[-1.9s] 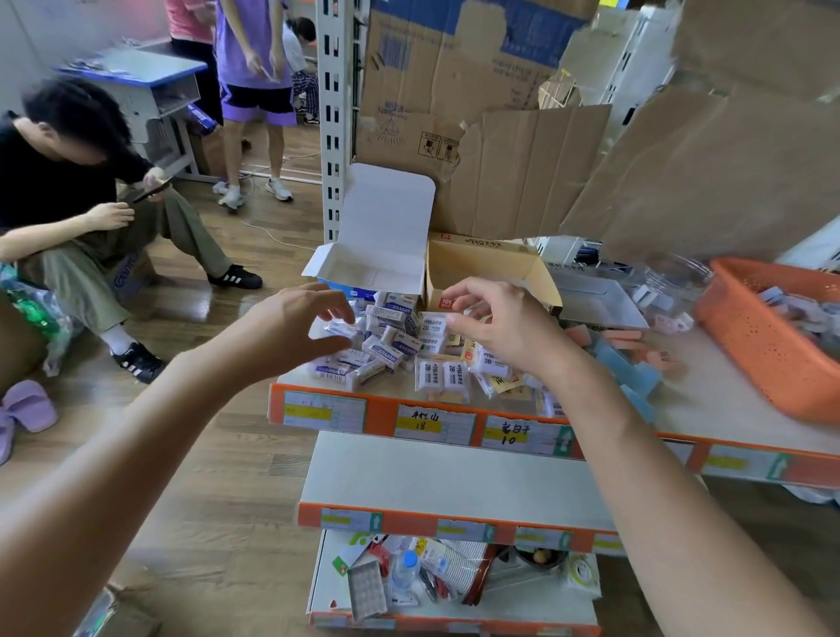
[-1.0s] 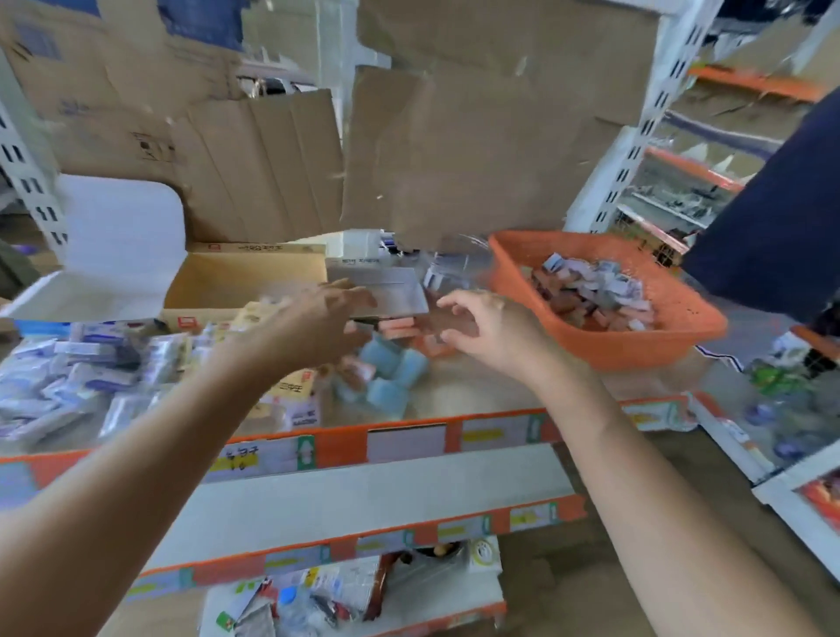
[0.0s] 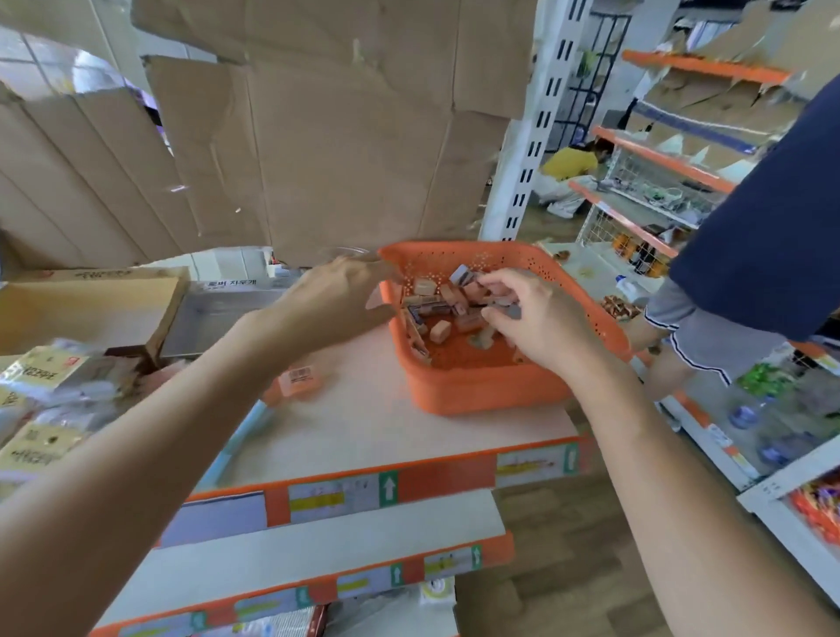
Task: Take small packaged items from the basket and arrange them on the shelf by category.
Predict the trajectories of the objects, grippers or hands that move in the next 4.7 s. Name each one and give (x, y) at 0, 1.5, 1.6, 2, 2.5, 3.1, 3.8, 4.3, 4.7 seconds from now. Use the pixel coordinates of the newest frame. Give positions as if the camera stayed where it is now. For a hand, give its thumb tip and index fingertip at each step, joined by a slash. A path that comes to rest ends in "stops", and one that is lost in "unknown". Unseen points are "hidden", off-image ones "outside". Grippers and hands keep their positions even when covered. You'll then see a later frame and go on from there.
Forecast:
small white erasers in blue sleeves: (430, 310) hidden hidden hidden hidden (446, 300) (456, 316) (458, 322) (460, 322)
white eraser packet with yellow header: hidden (546, 352) (546, 352) (546, 352) (546, 352) (546, 352) (546, 352) (543, 348) (553, 334)
right hand: (482, 304)/(478, 275) (496, 309)/(479, 292) (495, 311)/(479, 294) (496, 311)/(479, 294) (494, 310)/(477, 295) (507, 293)/(492, 277) (534, 349)/(507, 332) (545, 361)/(514, 334) (538, 346)/(546, 342)

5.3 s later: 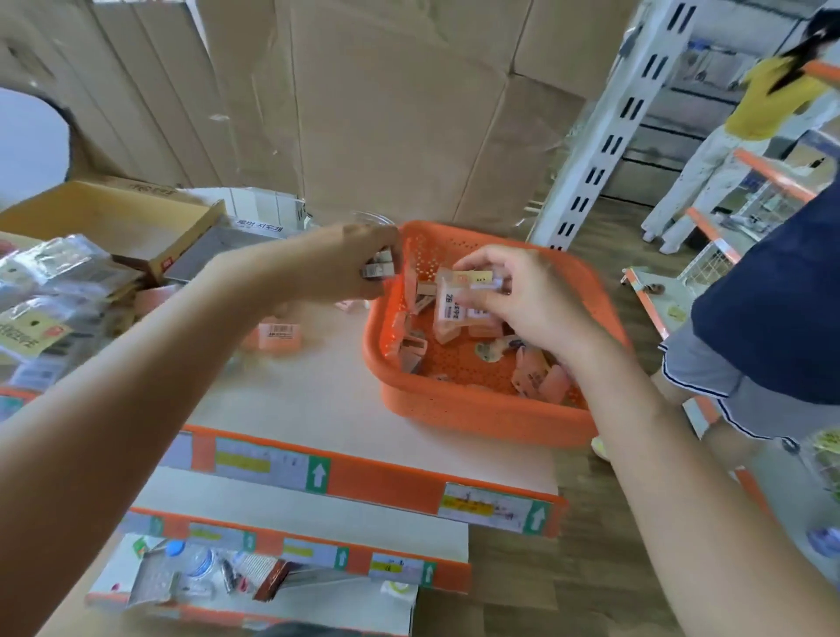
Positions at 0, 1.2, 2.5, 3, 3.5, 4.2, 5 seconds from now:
small white erasers in blue sleeves: (378, 265) outside outside outside outside outside hidden
white eraser packet with yellow header: (466, 297) (123, 272) outside outside outside outside hidden
left hand: (384, 284)/(396, 265) (10, 261)/(33, 237) outside outside outside outside (113, 260)/(151, 227)
right hand: (449, 293)/(451, 273) (130, 268)/(128, 254) outside/(19, 255) outside outside outside/(6, 240) (208, 301)/(229, 258)

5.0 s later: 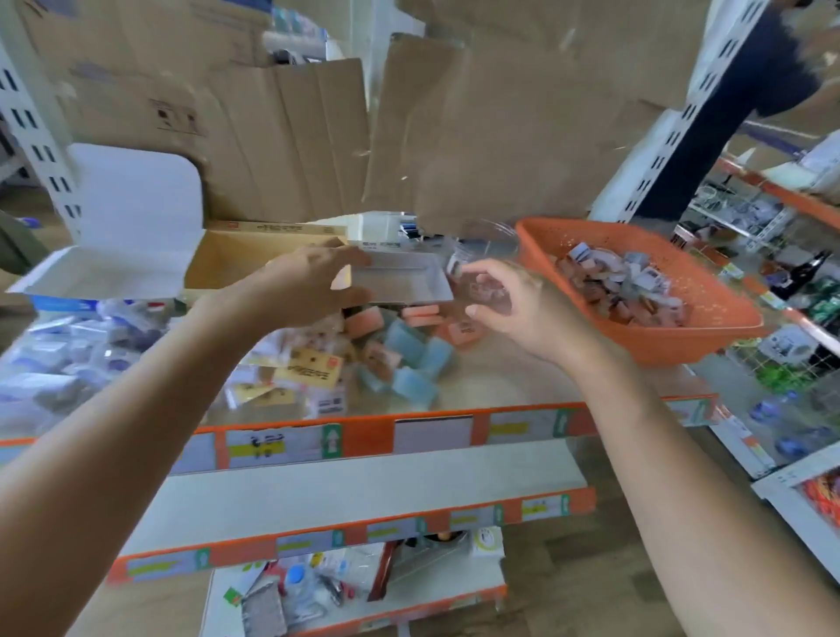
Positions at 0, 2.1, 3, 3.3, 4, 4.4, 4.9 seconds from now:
small pink pencil sharpeners: hidden (560, 326) (576, 323) (600, 281) (593, 276) (594, 275) (596, 238)
orange wrapped eraser: hidden (628, 341) (628, 341) (628, 341) (632, 340) (631, 321) (638, 261)
left hand: (370, 290)/(371, 257) (586, 317)/(565, 303) (578, 328)/(589, 325) (593, 286)/(605, 286) (600, 281)/(601, 279) (595, 282)/(606, 281) (591, 249)/(609, 238)
right hand: (467, 306)/(462, 270) (622, 272)/(602, 255) (625, 278)/(605, 263) (625, 305)/(602, 293) (633, 348)/(604, 339) (625, 333)/(624, 325) (629, 264)/(628, 253)

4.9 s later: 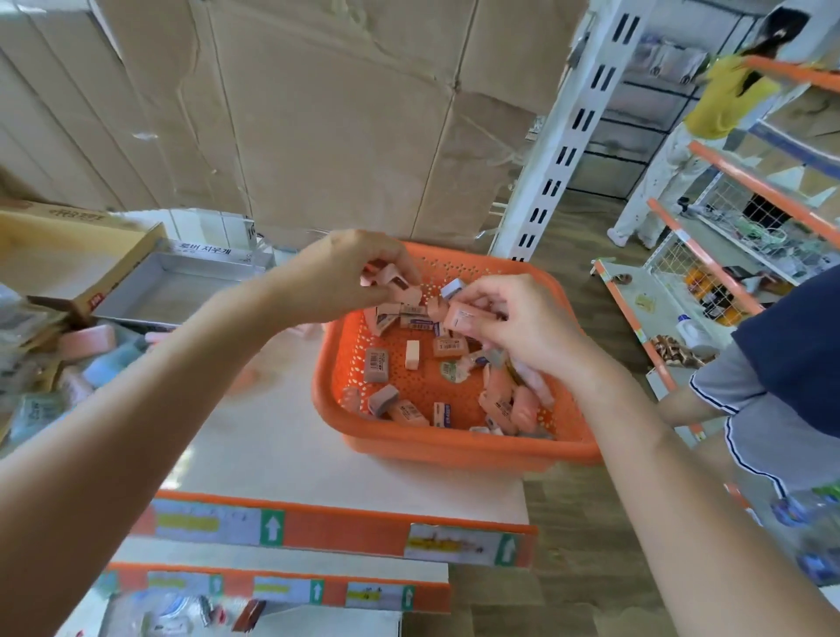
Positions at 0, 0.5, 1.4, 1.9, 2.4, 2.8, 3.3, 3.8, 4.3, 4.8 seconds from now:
small pink pencil sharpeners: (392, 280) (305, 255) hidden hidden hidden hidden hidden hidden hidden hidden
orange wrapped eraser: (465, 319) (386, 298) (268, 292) (209, 382) (210, 399) stops
left hand: (393, 293)/(417, 283) (313, 265)/(327, 251) (202, 258)/(219, 232) (119, 293)/(143, 263) (146, 303)/(171, 277) (242, 276)/(264, 249) (395, 289)/(405, 264) (441, 295)/(454, 271) (441, 303)/(453, 269) (458, 298)/(467, 279)
right hand: (452, 321)/(445, 306) (360, 293)/(368, 286) (250, 292)/(244, 282) (190, 382)/(191, 374) (195, 346)/(207, 340) (343, 295)/(352, 274) (477, 301)/(484, 286) (484, 299)/(484, 287) (500, 296)/(496, 277) (504, 300)/(498, 284)

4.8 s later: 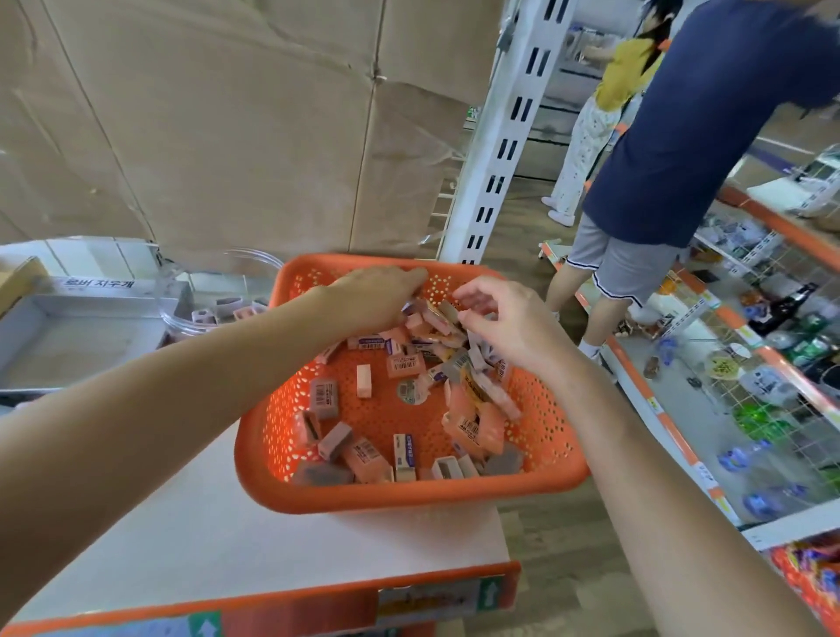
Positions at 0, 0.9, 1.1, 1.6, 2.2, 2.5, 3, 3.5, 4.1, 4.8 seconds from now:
small grey-white pencil sharpener: (409, 306) (373, 303) (373, 308) (374, 303) (339, 284) (261, 275) (241, 310) hidden hidden hidden
pair of white eraser packets: (453, 322) (433, 319) (429, 318) (436, 313) (416, 308) (362, 317) (300, 300) (233, 275) outside outside
left hand: (409, 311)/(416, 289) (371, 309)/(383, 295) (372, 311)/(385, 297) (373, 308)/(386, 295) (347, 297)/(359, 275) (253, 285)/(271, 266) (209, 301)/(231, 291) (102, 279)/(124, 261) outside outside
right hand: (458, 310)/(449, 293) (437, 334)/(442, 328) (435, 321)/(447, 321) (456, 311)/(464, 317) (415, 298)/(422, 295) (356, 302)/(356, 286) (311, 278)/(318, 277) (251, 247)/(246, 234) outside outside

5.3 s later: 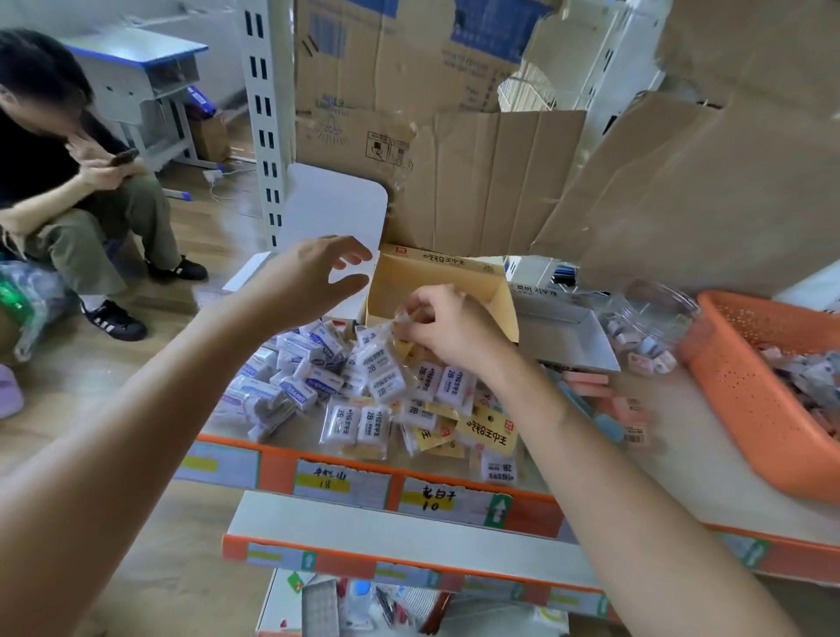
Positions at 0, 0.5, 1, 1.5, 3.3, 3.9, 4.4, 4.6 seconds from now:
pair of white eraser packets: (382, 361) (404, 351) (404, 351) hidden hidden hidden hidden hidden
pink-orange wrapped erasers: hidden hidden hidden hidden (786, 382) (791, 377) (801, 382) (803, 370)
left hand: (368, 273)/(372, 251) (380, 273)/(385, 252) (476, 283)/(481, 262) (628, 313)/(624, 287) (781, 396)/(762, 351) (788, 382)/(768, 358) (806, 387)/(804, 370) (800, 381)/(782, 358)
right hand: (390, 321)/(394, 313) (427, 318)/(428, 292) (554, 313)/(548, 282) (725, 343)/(713, 311) outside/(826, 329) (837, 362)/(817, 337) stops

